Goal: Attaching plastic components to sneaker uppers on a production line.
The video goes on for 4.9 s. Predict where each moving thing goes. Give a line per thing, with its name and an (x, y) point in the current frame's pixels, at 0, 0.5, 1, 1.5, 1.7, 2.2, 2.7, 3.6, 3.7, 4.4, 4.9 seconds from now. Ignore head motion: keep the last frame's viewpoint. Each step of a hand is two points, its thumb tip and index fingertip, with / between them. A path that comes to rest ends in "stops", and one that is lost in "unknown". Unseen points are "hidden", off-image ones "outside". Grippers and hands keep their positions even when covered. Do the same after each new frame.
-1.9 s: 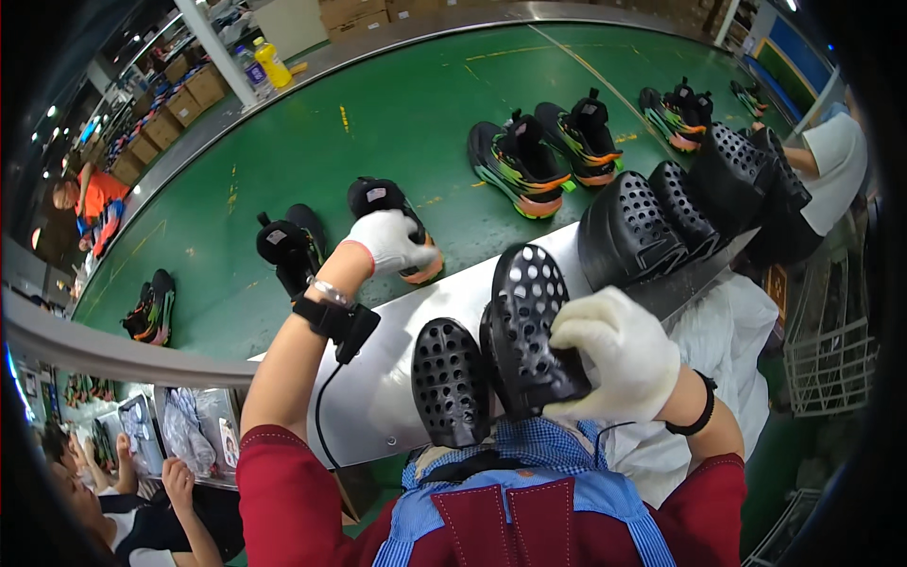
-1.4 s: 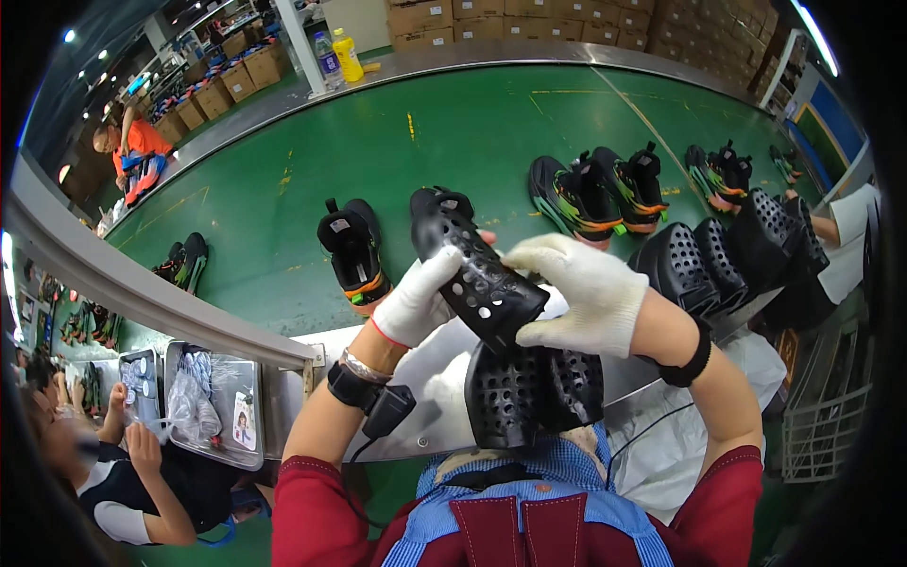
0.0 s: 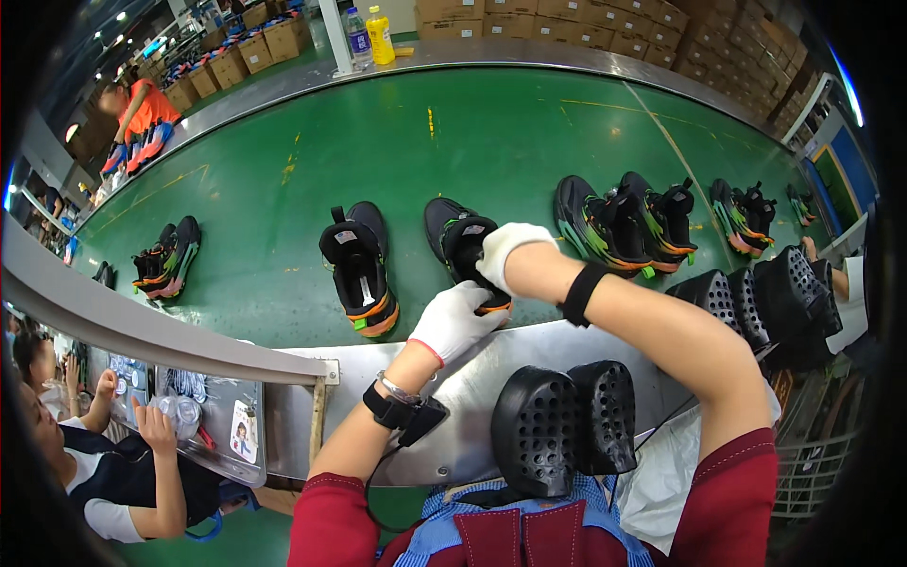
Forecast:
black sneaker with orange and green trim: (463, 248) (451, 248) (448, 249) (457, 245) (474, 237) (462, 252) (468, 253) (451, 242) (454, 243) (452, 245) (443, 239)
left hand: (505, 311)/(493, 306) (505, 318)/(488, 315) (506, 314)/(490, 318) (500, 305)/(469, 303) (488, 314)/(470, 309) (475, 357)/(483, 325) (490, 349)/(491, 329) (469, 307)/(452, 299) (469, 304)/(450, 298) (466, 310)/(441, 302) (454, 294)/(431, 277)
right hand: (481, 266)/(498, 264) (484, 280)/(480, 277) (472, 260)/(468, 256) (530, 259)/(535, 244) (653, 323)/(661, 297) (656, 395)/(659, 394) (653, 383)/(655, 382) stops

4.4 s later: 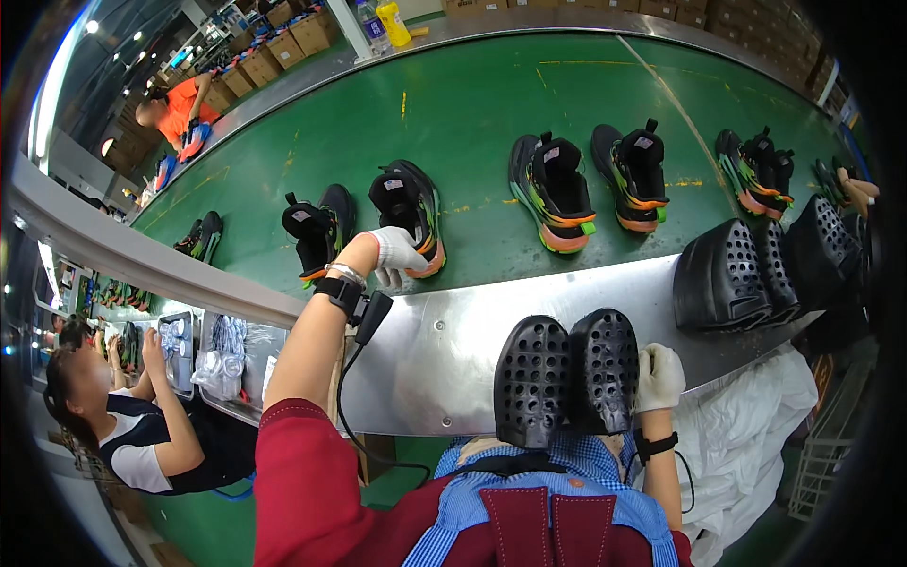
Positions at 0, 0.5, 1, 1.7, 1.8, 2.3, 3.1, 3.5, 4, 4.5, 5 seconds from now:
black perforated plastic shoe insert: (533, 381) (533, 381) (538, 357) (554, 317) (548, 272) (546, 229) hidden hidden hidden hidden hidden
left hand: (423, 270)/(410, 265) (412, 256)/(400, 243) (486, 267)/(479, 237) (548, 192)/(597, 212) (549, 158)/(611, 179) (532, 142)/(539, 150) (582, 238)/(574, 220) (591, 255)/(582, 242) (585, 266)/(582, 259) (582, 267)/(566, 260) (571, 267)/(551, 261)

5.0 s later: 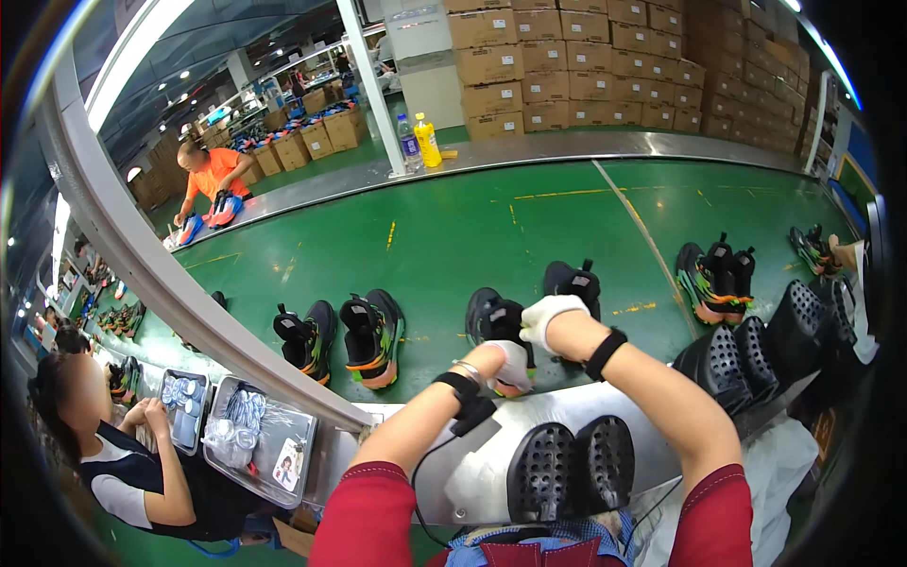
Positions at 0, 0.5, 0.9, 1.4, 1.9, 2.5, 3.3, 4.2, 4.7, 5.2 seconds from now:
black sneaker with orange and green trim: (497, 329) (499, 336) (497, 331) (496, 335) (480, 319) (472, 325) stops
black sneaker with orange and green trim: (572, 288) (572, 288) (572, 288) (572, 288) (572, 288) (572, 288) (572, 288) (560, 310) (562, 315) (547, 311)
black perforated plastic shoe insert: (607, 461) (607, 461) (607, 461) (607, 461) (623, 453) (654, 434) (584, 338) (588, 320) (573, 326) hidden
left hand: (525, 390)/(510, 383) (534, 381)/(507, 375) (523, 387)/(504, 381) (521, 390)/(497, 382) (483, 357)/(482, 328) (585, 390)/(584, 346) (581, 329)/(586, 325) (591, 360)/(581, 352) (589, 362)/(567, 359) (581, 365)/(568, 370)
right hand: (524, 335)/(533, 329) (674, 452)/(688, 445) (655, 455)/(659, 460) (650, 457)/(652, 461) (621, 507)/(648, 465) (649, 489)/(682, 445) (603, 366)/(625, 354) (605, 314)/(625, 322) (583, 316)/(593, 324) (567, 337)/(564, 335)

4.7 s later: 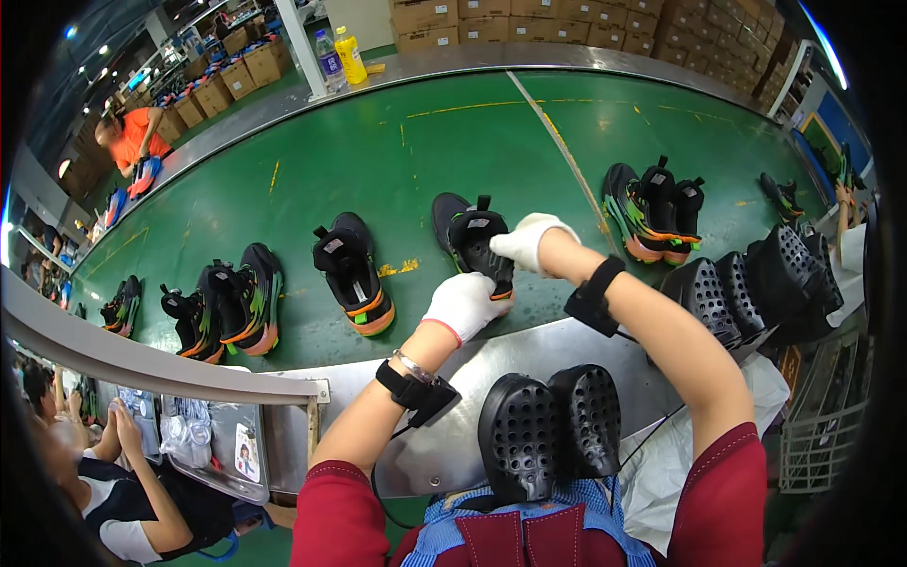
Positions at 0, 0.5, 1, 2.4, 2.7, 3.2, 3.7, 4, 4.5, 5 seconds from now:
black sneaker with orange and green trim: (472, 247) (456, 241) (450, 240) (482, 246) (471, 246) (469, 248) (467, 251) (459, 261) (460, 266) (425, 249)
left hand: (512, 304)/(485, 300) (503, 306)/(490, 310) (502, 306)/(490, 311) (497, 328)/(486, 313) (496, 308)/(481, 273) (505, 307)/(480, 295) (503, 314)/(471, 297) (509, 311)/(479, 309) (505, 324)/(480, 318) (426, 305)/(417, 275)
right hand: (498, 248)/(515, 256) (483, 273)/(481, 268) (475, 261)/(469, 256) (643, 374)/(645, 375) (635, 368)/(639, 373) (639, 364)/(642, 369) (644, 362)/(646, 366) (646, 359)/(647, 364) (650, 360)/(653, 364) (668, 412)/(674, 389)

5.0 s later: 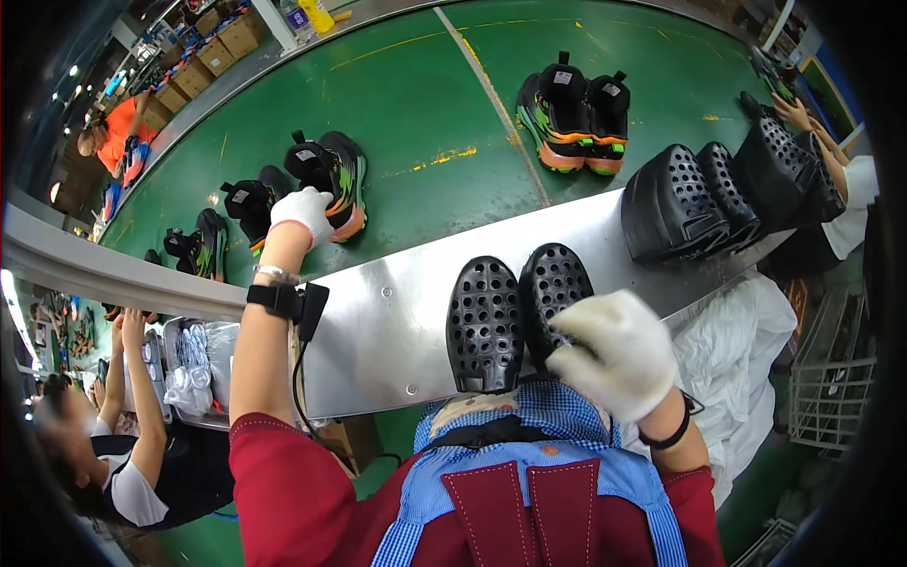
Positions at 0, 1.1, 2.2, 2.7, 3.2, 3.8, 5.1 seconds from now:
black sneaker with orange and green trim: (554, 116) (554, 116) (490, 143) (478, 144) (471, 150) (465, 147) (482, 159)
black perforated plastic shoe insert: (485, 323) (524, 204) (562, 183) hidden hidden hidden hidden
left hand: (335, 233)/(331, 206) (536, 121)/(550, 119) (542, 197)/(522, 194) (543, 203)/(521, 202) (536, 213)/(516, 209) (524, 216)/(511, 214) (525, 212)/(503, 215)
right hand: (555, 354)/(564, 324) (577, 269)/(592, 202) (601, 190)/(610, 202) (515, 158)/(526, 159) (489, 177)/(498, 173) (482, 153)/(476, 152) (627, 273)/(629, 281)

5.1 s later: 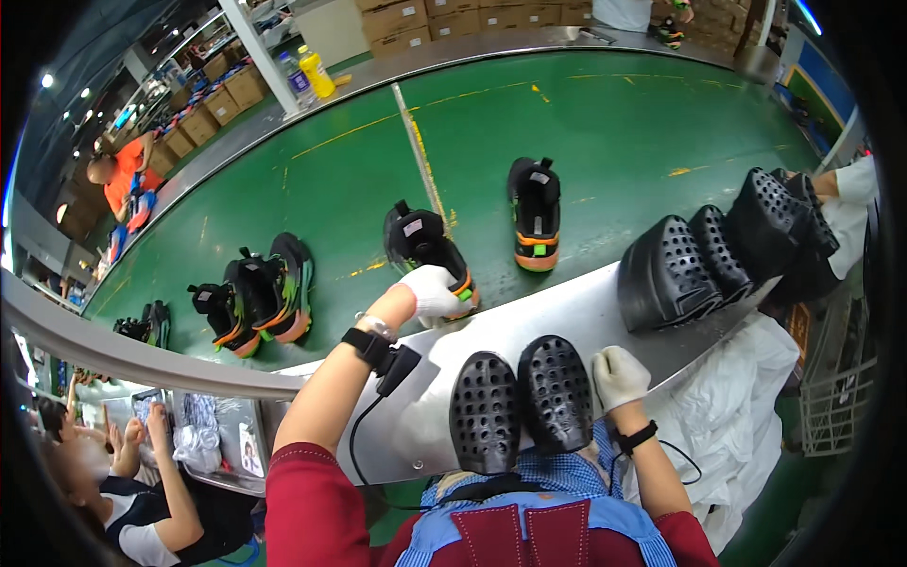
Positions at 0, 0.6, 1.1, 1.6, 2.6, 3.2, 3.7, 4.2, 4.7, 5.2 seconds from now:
black sneaker with orange and green trim: (427, 255) (421, 241) (437, 253) (400, 256) (372, 257) (341, 255) stops
black sneaker with orange and green trim: (534, 213) (534, 213) (534, 213) (534, 213) (534, 213) (508, 234) (498, 228) (473, 260) (459, 267) (451, 277)
left hand: (479, 306)/(458, 307) (416, 304)/(420, 298) (420, 337)/(425, 330) (417, 336)/(416, 324) (403, 307)/(392, 297) (472, 277)/(475, 247) (482, 289)/(465, 279) (481, 302)/(460, 296) (454, 304)/(447, 262) (441, 321)/(433, 284)
right hand: (598, 354)/(602, 361) (596, 354)/(600, 359) (597, 356)/(602, 361) (600, 357)/(605, 361) (599, 351)/(602, 355) (592, 353)/(596, 361) (590, 353)/(593, 362) (659, 343)/(655, 339) (558, 442)/(569, 397) (563, 435)/(577, 389)

